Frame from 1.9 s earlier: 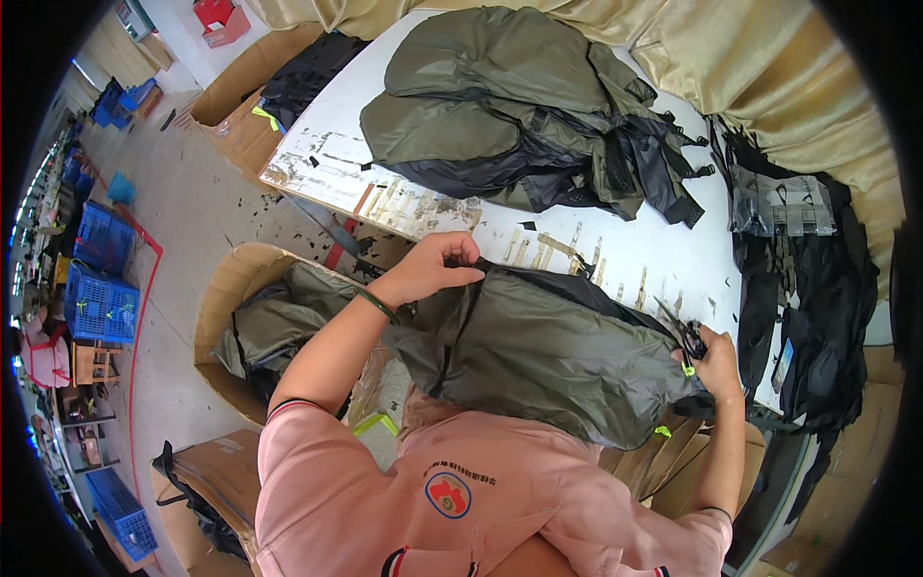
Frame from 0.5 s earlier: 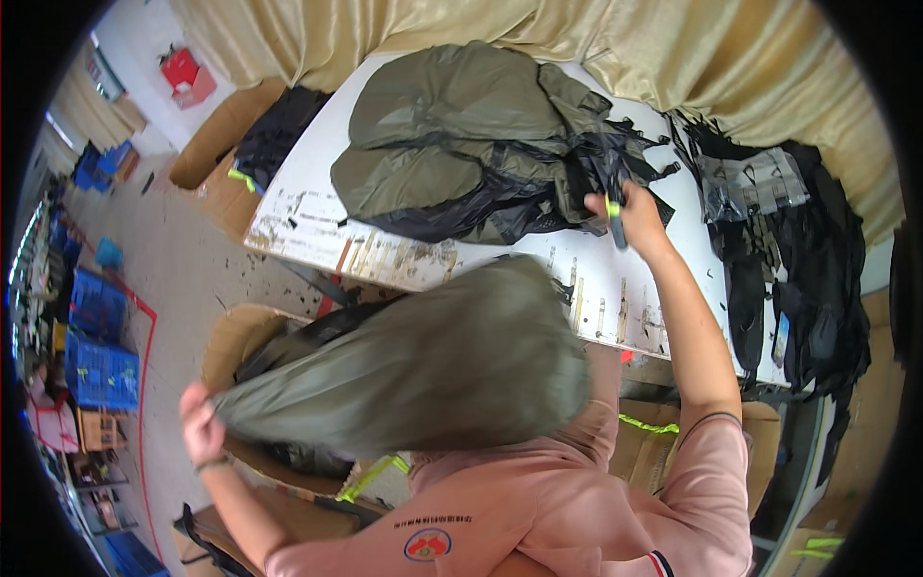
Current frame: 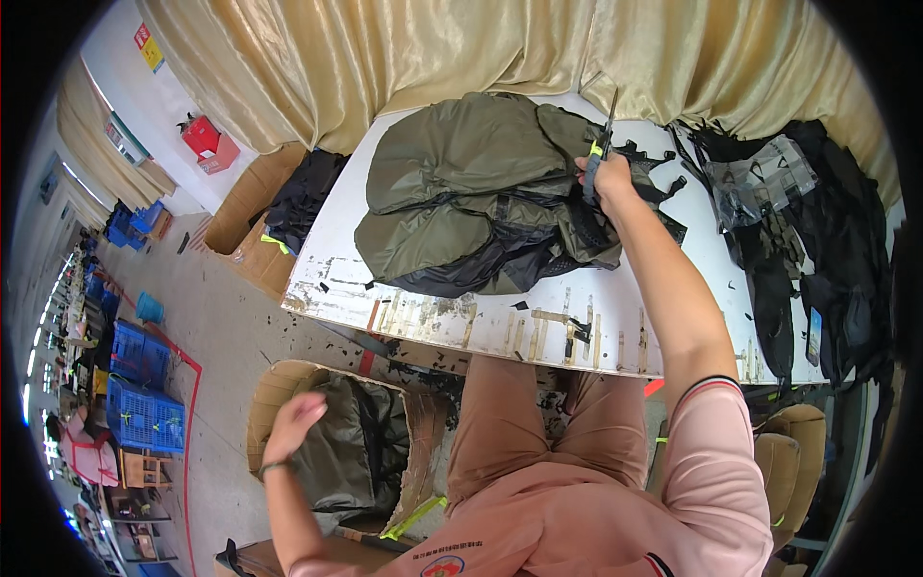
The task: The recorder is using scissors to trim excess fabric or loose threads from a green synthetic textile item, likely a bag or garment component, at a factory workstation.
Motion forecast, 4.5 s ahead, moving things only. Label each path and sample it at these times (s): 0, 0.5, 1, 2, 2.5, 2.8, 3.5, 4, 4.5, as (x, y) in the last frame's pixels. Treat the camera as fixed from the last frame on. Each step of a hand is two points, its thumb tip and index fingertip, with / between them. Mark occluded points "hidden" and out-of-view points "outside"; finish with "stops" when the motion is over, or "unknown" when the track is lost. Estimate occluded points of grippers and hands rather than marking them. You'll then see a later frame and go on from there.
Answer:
black scissors with neon-wrapped handle: (600, 147) (748, 441) (739, 378) (716, 383) (713, 387) (722, 399) (718, 401) (717, 402) (717, 395)
olive green and black fabric bag: (476, 151) (597, 315) (599, 367) (583, 390) (582, 400) (577, 403) (577, 404) (576, 404) (569, 402)
left hand: (321, 413)/(320, 404) (464, 306)/(454, 295) (478, 309)/(475, 293) (667, 383)/(671, 375) (671, 404)/(674, 399) stops
right hand: (580, 161)/(590, 164) (711, 448)/(726, 442) (723, 381)/(737, 371) (694, 388)/(709, 382) (695, 408)/(714, 395) (727, 423)/(745, 397) (728, 425)/(744, 400) (723, 425)/(746, 405) (721, 419)/(741, 399)

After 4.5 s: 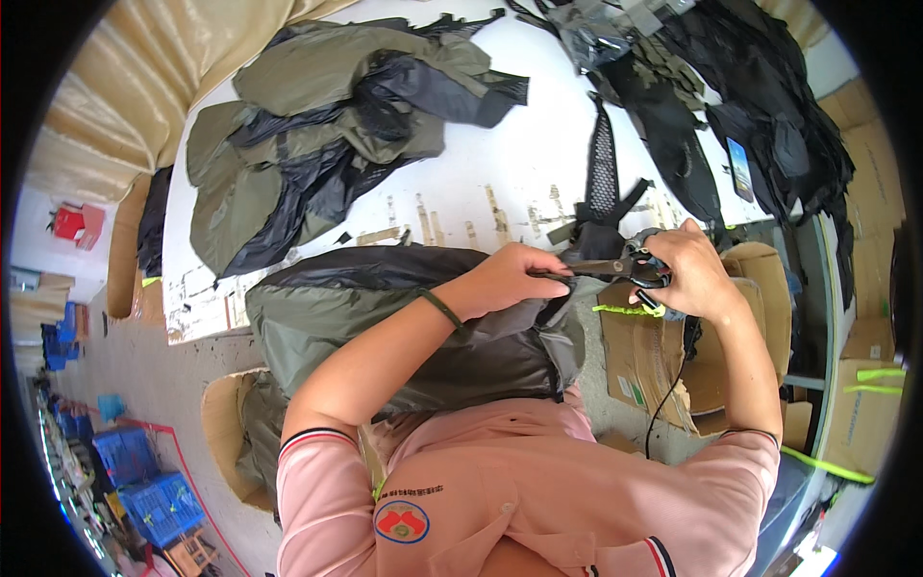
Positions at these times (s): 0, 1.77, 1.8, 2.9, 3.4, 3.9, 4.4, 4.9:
black scissors with neon-wrapped handle: (627, 267) (416, 256) (416, 257) (423, 262) (421, 262) (423, 262) (454, 240) (362, 263)
olive green and black fabric bag: (421, 332) (374, 350) (374, 351) (374, 356) (374, 355) (372, 356) (380, 343) (355, 367)
left hand: (565, 294)/(569, 285) (357, 310)/(348, 252) (357, 310)/(348, 252) (356, 315)/(345, 258) (356, 314)/(346, 260) (355, 316)/(344, 259) (288, 300)/(293, 285) (295, 309)/(302, 291)
right hand: (642, 296)/(663, 267) (440, 294)/(456, 255) (441, 295)/(457, 254) (446, 304)/(463, 258) (443, 304)/(458, 260) (442, 300)/(461, 259) (458, 267)/(472, 247) (388, 294)/(392, 249)

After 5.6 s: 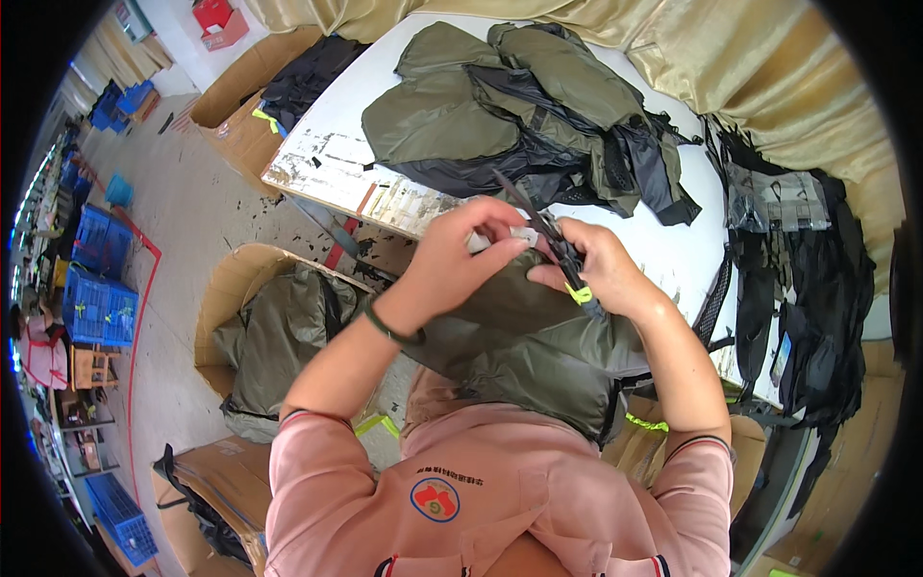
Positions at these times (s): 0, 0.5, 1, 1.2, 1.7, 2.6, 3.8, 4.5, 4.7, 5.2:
black scissors with neon-wrapped handle: (554, 242) (678, 346) (737, 408) (623, 433) (653, 439) (682, 396) (663, 345) (658, 348) (653, 343) (649, 343)
olive green and black fabric bag: (519, 339) (563, 105) (604, 278) (551, 326) (585, 365) (596, 379) (548, 366) stops
left hand: (519, 269)/(523, 249) (528, 290)/(529, 257) (330, 154)/(335, 145) (484, 216)/(488, 190) (647, 339)/(660, 329) (639, 375)/(660, 366) (586, 344)/(594, 332) stops

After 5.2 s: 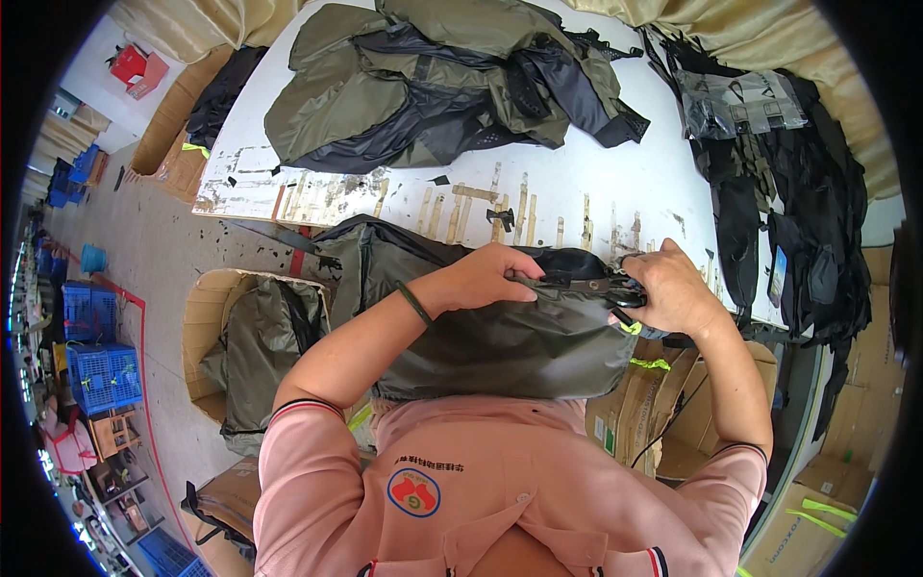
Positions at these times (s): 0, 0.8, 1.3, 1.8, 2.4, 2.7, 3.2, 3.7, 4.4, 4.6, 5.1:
black scissors with neon-wrapped handle: (606, 287) (606, 288) (596, 287) (650, 277) (651, 253) (644, 242) (492, 236) (451, 243) (540, 139) (565, 85) (504, 9)
olive green and black fabric bag: (483, 332) (485, 334) (484, 332) (490, 323) (476, 318) (492, 315) (470, 327) (457, 326) (411, 315) (286, 298) (319, 392)
olive green and black fabric bag: (479, 23) (479, 23) (479, 23) (479, 23) (479, 23) (479, 23) (479, 23) (479, 23) (479, 23) (475, 17) (446, 12)
left hand: (533, 301)/(542, 286) (533, 301)/(544, 289) (534, 302)/(543, 291) (454, 274)/(452, 256) (396, 268)/(398, 259) (404, 283)/(402, 263) (408, 273)/(405, 264) (411, 274)/(406, 263) (289, 279)/(288, 267) (157, 370)/(154, 357) (216, 334)/(212, 328)
right hand: (624, 313)/(641, 290) (623, 318)/(642, 291) (617, 313)/(633, 290) (645, 295)/(667, 285) (650, 272)/(662, 262) (642, 266)/(658, 255) (512, 263)/(533, 230) (475, 266)/(486, 233) (517, 159)/(548, 147) (539, 95)/(574, 92) (512, 17)/(519, 8)

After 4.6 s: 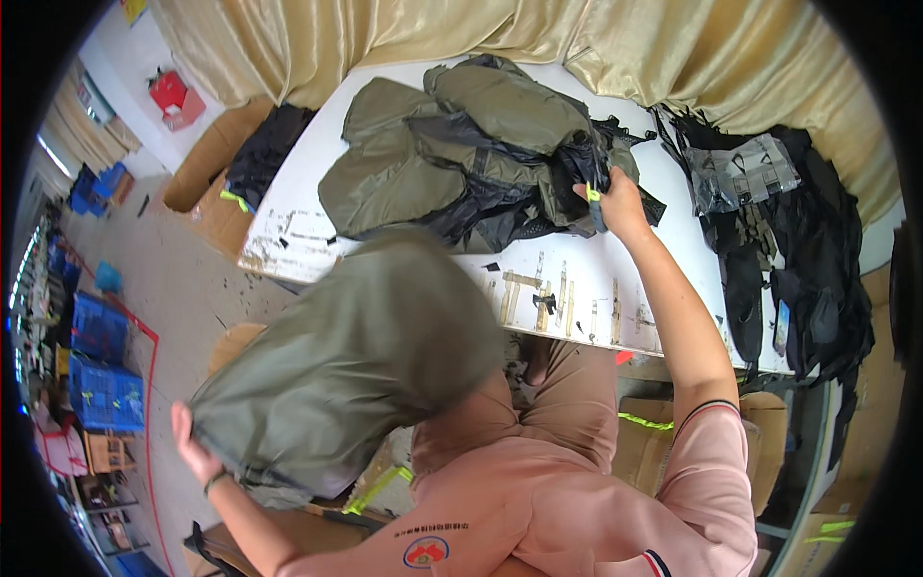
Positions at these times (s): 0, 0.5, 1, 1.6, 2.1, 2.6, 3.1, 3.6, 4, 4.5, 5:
black scissors with neon-wrapped handle: (596, 180) (546, 107) (836, 89) (729, 347) (662, 344) (667, 327) (594, 321) (546, 316) (532, 321) stops
olive green and black fabric bag: (353, 368) (276, 402) stops
olive green and black fabric bag: (512, 107) (484, 99) (616, 91) (529, 310) (504, 363) (510, 371) (496, 381) stops
left hand: (185, 415)/(182, 400) (253, 391)/(249, 384) (514, 155)/(532, 125) (449, 243)/(450, 225) (407, 294)/(406, 271) (464, 308)/(454, 287) (457, 332)/(452, 307) stops
right hand: (574, 190)/(603, 186) (553, 115)/(558, 106) (813, 75)/(820, 70) (702, 373)/(724, 351) (651, 355)/(664, 344) (658, 347)/(667, 338) (599, 350)/(622, 323) (555, 351)/(576, 315) (544, 355)/(565, 320) (549, 348)/(563, 322) (544, 348)/(558, 323)

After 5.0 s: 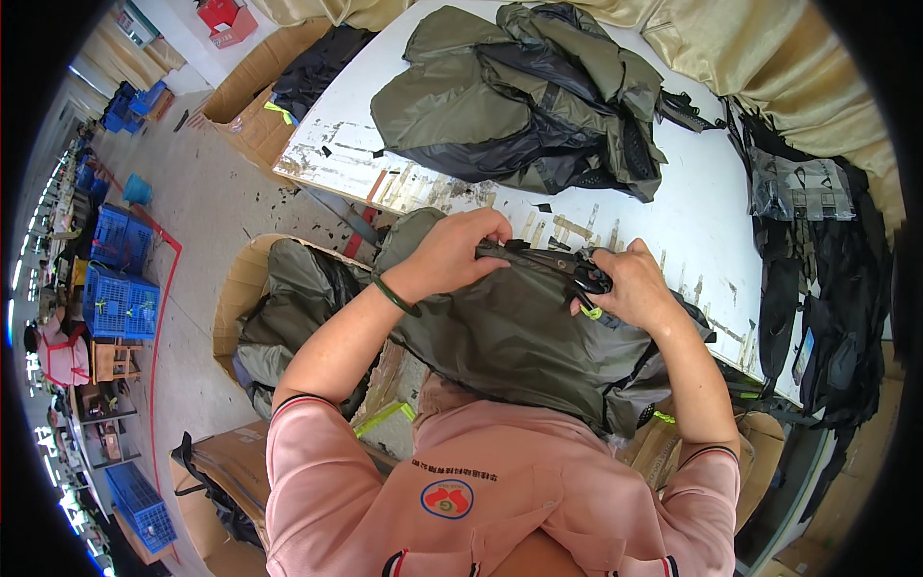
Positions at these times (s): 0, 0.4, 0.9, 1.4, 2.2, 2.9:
olive green and black fabric bag: (519, 332) (518, 331) (514, 332) (518, 333) (522, 357) (599, 35)
left hand: (505, 267)/(503, 240) (505, 269)/(507, 241) (506, 271)/(514, 236) (499, 269)/(505, 230) (508, 293)/(517, 271) (558, 316)/(553, 273)
right hand: (584, 301)/(604, 279) (572, 298)/(594, 278) (561, 303)/(593, 276) (567, 303)/(594, 290) (547, 302)/(573, 269) unknown

